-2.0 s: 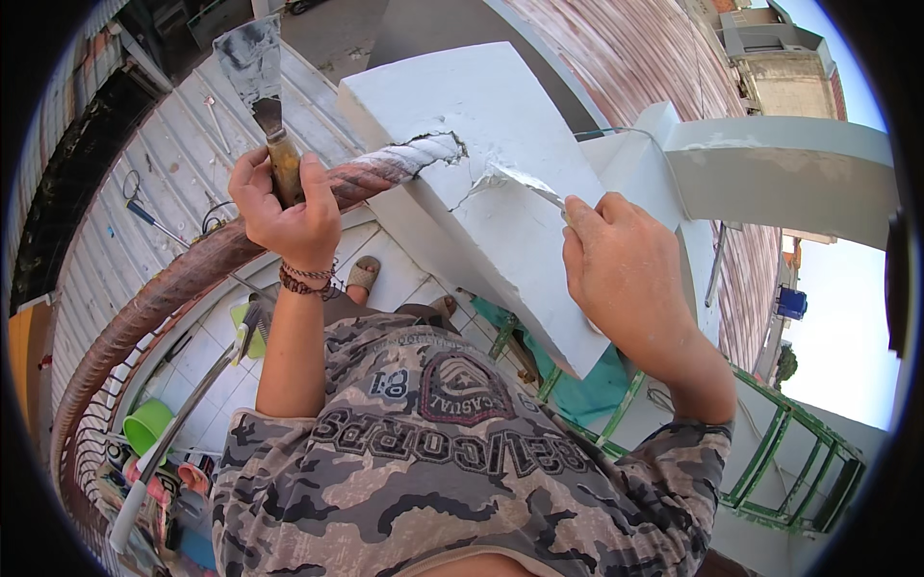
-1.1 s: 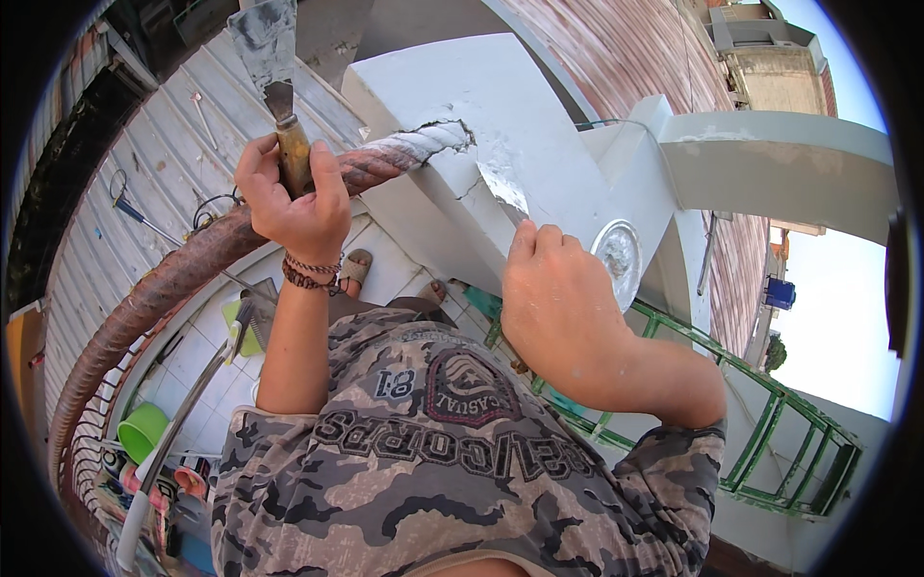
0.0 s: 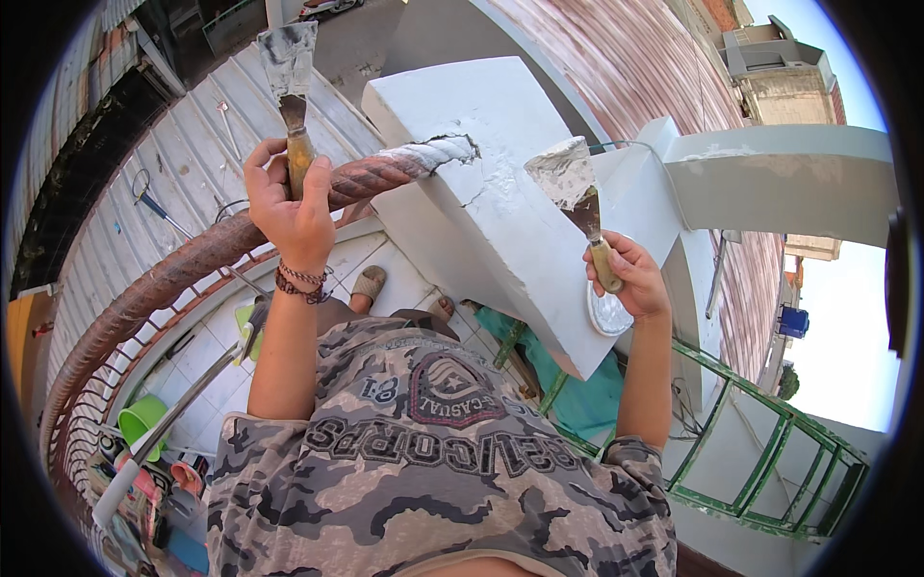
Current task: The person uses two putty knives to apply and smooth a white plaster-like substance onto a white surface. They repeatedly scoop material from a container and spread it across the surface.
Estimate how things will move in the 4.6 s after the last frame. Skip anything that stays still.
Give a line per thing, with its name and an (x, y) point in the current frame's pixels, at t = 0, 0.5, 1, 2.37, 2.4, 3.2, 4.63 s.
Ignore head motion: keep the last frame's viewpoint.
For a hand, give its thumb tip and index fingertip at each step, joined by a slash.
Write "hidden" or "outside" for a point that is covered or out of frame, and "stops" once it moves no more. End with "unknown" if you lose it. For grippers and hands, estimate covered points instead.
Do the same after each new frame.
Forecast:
narrow putty knife with wooden handle: (293, 111) (442, 242) (490, 250) (306, 189) (306, 189) (317, 194) (340, 197)
wide putty knife with pale wooden handle: (586, 218) (610, 254) (596, 261) (547, 208) (547, 208) (499, 206) (536, 212)
left hand: (319, 159)/(290, 141) (408, 291)/(405, 251) (437, 303)/(430, 268) (300, 252)/(282, 225) (300, 253)/(281, 228) (310, 253)/(295, 228) (329, 252)/(317, 226)
right hand: (612, 252)/(590, 233) (608, 274)/(581, 275) (607, 275)/(572, 302) (565, 244)/(568, 215) (564, 244)/(567, 213) (506, 256)/(514, 222) (562, 251)/(554, 228)

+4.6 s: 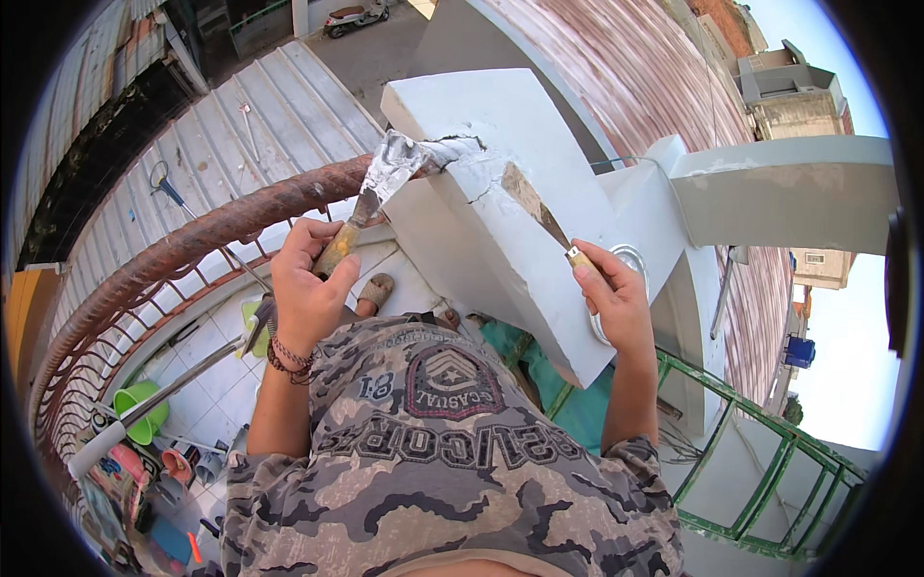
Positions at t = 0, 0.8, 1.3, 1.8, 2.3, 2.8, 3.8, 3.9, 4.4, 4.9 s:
narrow putty knife with wooden handle: (367, 205) (435, 238) (437, 232) (430, 231) (444, 233) (443, 229) (444, 213) (443, 218) (468, 217) (447, 212)
wide putty knife with pale wooden handle: (554, 231) (566, 243) (552, 252) (546, 262) (549, 257) (566, 258) (565, 258) (569, 260) (517, 280) (577, 264)
left hand: (353, 257)/(342, 231) (413, 284)/(401, 251) (416, 280)/(399, 252) (406, 274)/(394, 244) (412, 277)/(402, 248) (414, 272)/(404, 245) (415, 259)/(403, 230) (413, 261)/(403, 232) (430, 259)/(421, 231) (415, 255)/(403, 231)
right hand: (579, 269)/(572, 248) (581, 286)/(562, 260) (558, 297)/(550, 265) (551, 306)/(546, 281) (549, 300)/(561, 278) (577, 300)/(564, 280) (576, 302)/(561, 284) (581, 305)/(565, 286) (546, 320)/(540, 295) (587, 312)/(573, 291)

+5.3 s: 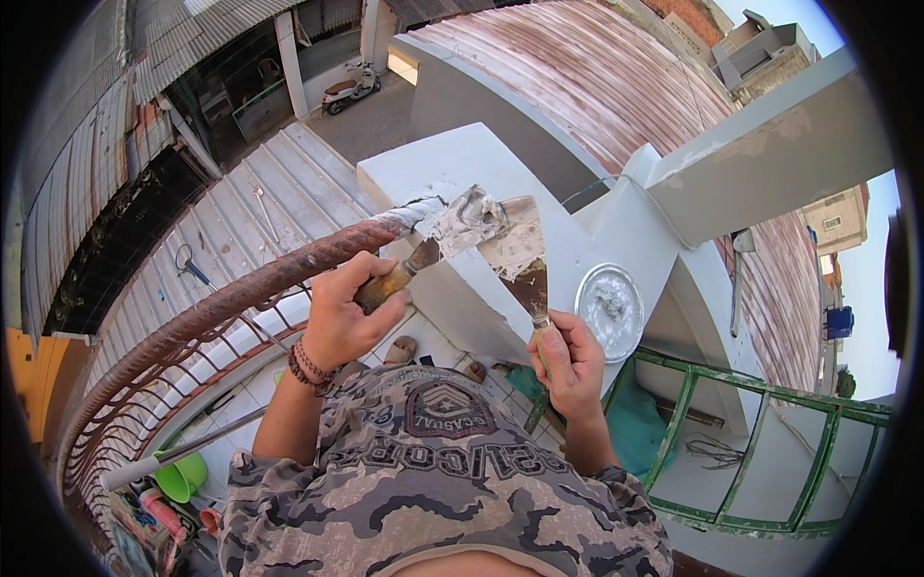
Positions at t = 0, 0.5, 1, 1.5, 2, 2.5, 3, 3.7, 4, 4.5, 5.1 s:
narrow putty knife with wooden handle: (424, 254) (408, 239) (404, 248) (422, 267) (429, 263) (405, 224) (414, 232) (411, 261) (412, 258) (427, 260) (428, 240)
wide putty knife with pale wooden handle: (531, 288) (543, 272) (549, 275) (541, 278) (530, 287) (551, 275) (543, 297) (556, 327) (557, 335) (558, 333) (547, 325)
left hand: (401, 295)/(390, 272) (394, 286)/(380, 268) (389, 293)/(375, 276) (401, 307)/(391, 284) (405, 301)/(395, 277) (389, 269)/(382, 245) (387, 275)/(407, 264) (369, 285)/(384, 258) (373, 289)/(381, 261) (393, 286)/(397, 263) (386, 270)/(405, 261)
right hand: (544, 335)/(533, 315) (543, 320)/(562, 299) (545, 319)/(570, 299) (528, 327)/(550, 304) (526, 332)/(550, 303) (549, 323)/(561, 300) (565, 340)/(534, 320) (582, 347)/(554, 351) (579, 353)/(549, 357) (582, 359)/(551, 363) (580, 354)/(539, 369)

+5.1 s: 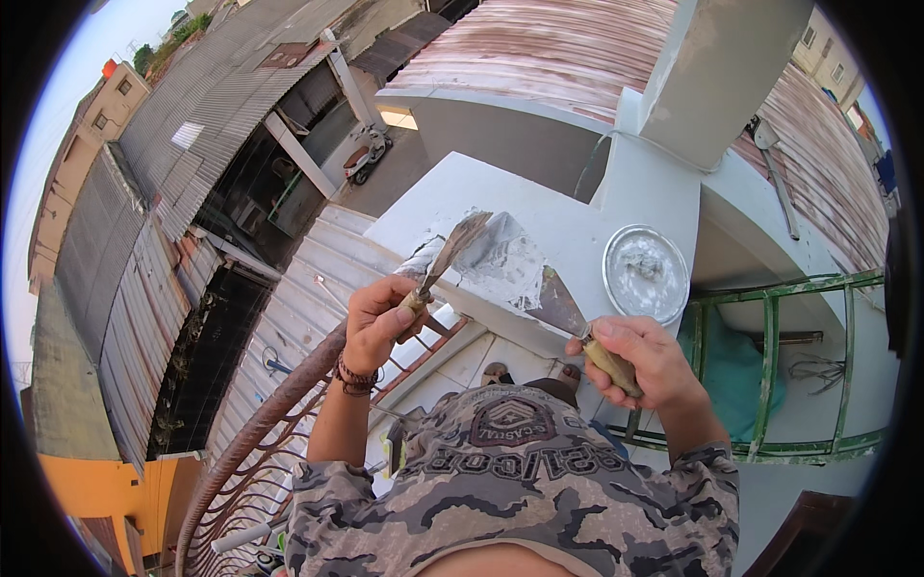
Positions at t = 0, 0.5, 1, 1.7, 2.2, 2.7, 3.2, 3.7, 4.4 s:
narrow putty knife with wooden handle: (433, 274) (433, 287) (419, 288) (412, 318) (353, 300) (341, 308) (335, 311) (262, 326) (266, 321)
wide putty knife with pale wooden handle: (562, 309) (573, 319) (564, 324) (569, 334) (584, 286) (560, 254) (535, 218) (489, 221) (421, 223)
left hand: (405, 311)/(424, 298) (405, 311)/(402, 288) (422, 317)/(394, 298) (384, 328)/(375, 322) (370, 329)/(351, 325) (361, 334)/(348, 334) (352, 336)/(339, 336) (288, 338)/(279, 342) (292, 334)/(282, 338)
right hand: (602, 324)/(572, 353) (615, 328)/(590, 352) (595, 345)/(571, 351) (606, 349)/(581, 359) (613, 325)/(604, 306) (604, 270)/(592, 251) (575, 194)/(571, 174) (493, 188)/(503, 171) (395, 229)/(404, 210)

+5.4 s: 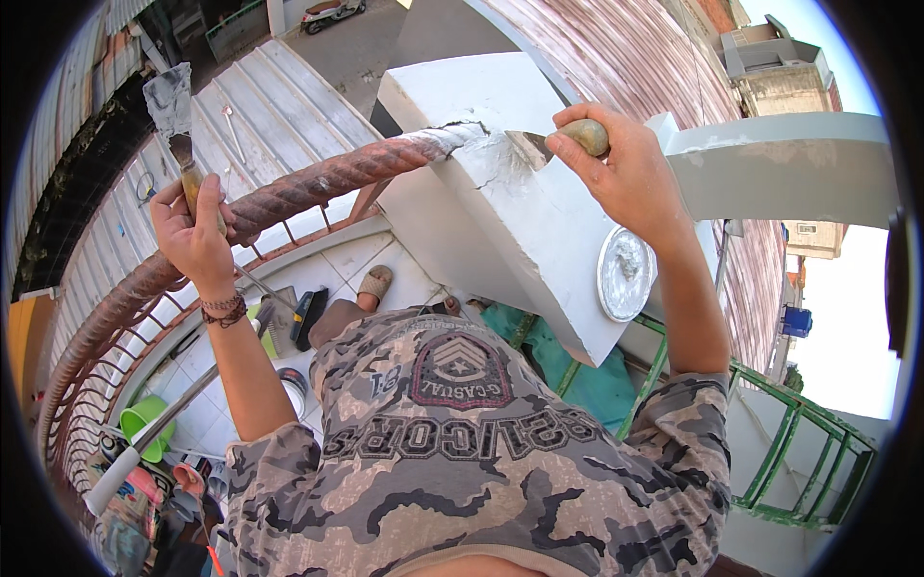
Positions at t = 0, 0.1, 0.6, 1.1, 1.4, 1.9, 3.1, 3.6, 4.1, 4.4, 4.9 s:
narrow putty knife with wooden handle: (180, 147) (179, 148) (178, 150) (178, 151) (180, 151) (181, 151) (175, 160) (181, 150) (227, 114) (227, 120) (220, 131)
wide putty knife with pale wooden handle: (541, 146) (533, 154) (549, 181) (543, 183) (534, 186) (536, 200) (570, 225) (598, 180) (576, 143) (549, 121) (537, 102)
left hand: (210, 176)/(193, 180) (209, 178)/(192, 181) (208, 180)/(190, 182) (207, 179)/(189, 181) (210, 177)/(193, 180) (211, 179)/(194, 183) (205, 187)/(189, 191) (214, 178)/(196, 179) (263, 147)/(239, 146) (262, 155)/(237, 154) (260, 167)/(233, 163)
right hand: (555, 144)/(563, 129) (548, 167)/(555, 143) (554, 236)/(560, 200) (552, 244)/(560, 208) (530, 239)/(537, 205) (531, 258)/(538, 226) (628, 226)/(630, 210) (671, 146)/(659, 154) (590, 99)/(608, 108) (535, 71)/(556, 76) (515, 45)/(529, 56)

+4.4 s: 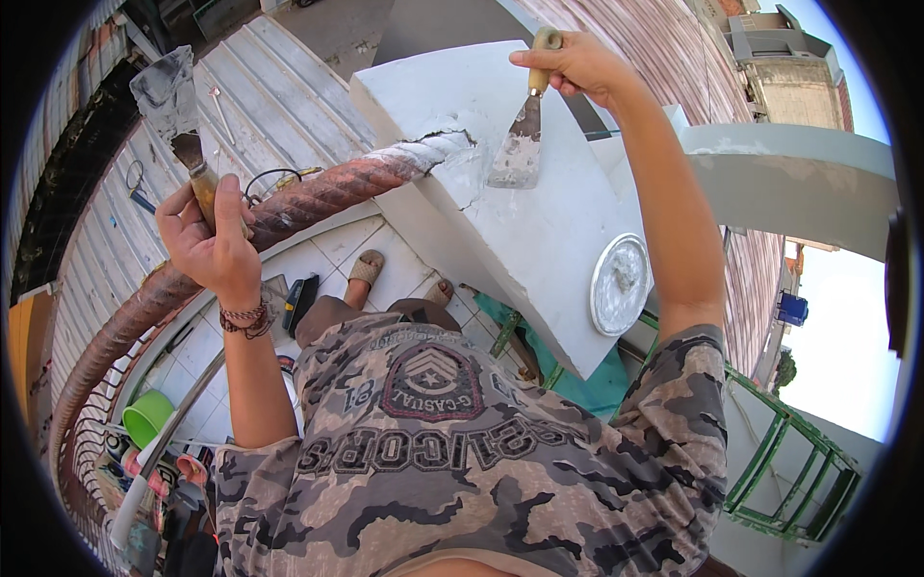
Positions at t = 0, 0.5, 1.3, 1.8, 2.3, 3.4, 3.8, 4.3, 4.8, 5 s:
wide putty knife with pale wooden handle: (528, 117) (517, 95) (527, 113) (550, 119) (501, 90) (539, 151) (518, 203) (536, 193) (513, 214) (489, 247)
right hand: (514, 64)/(538, 67) (494, 34)/(510, 44) (514, 49)/(533, 60) (530, 43)/(547, 45) (468, 24)/(495, 9) (585, 186)/(565, 156) (566, 250)/(543, 236) (568, 249)/(552, 235) (534, 286)/(518, 267) (516, 311)/(497, 296)

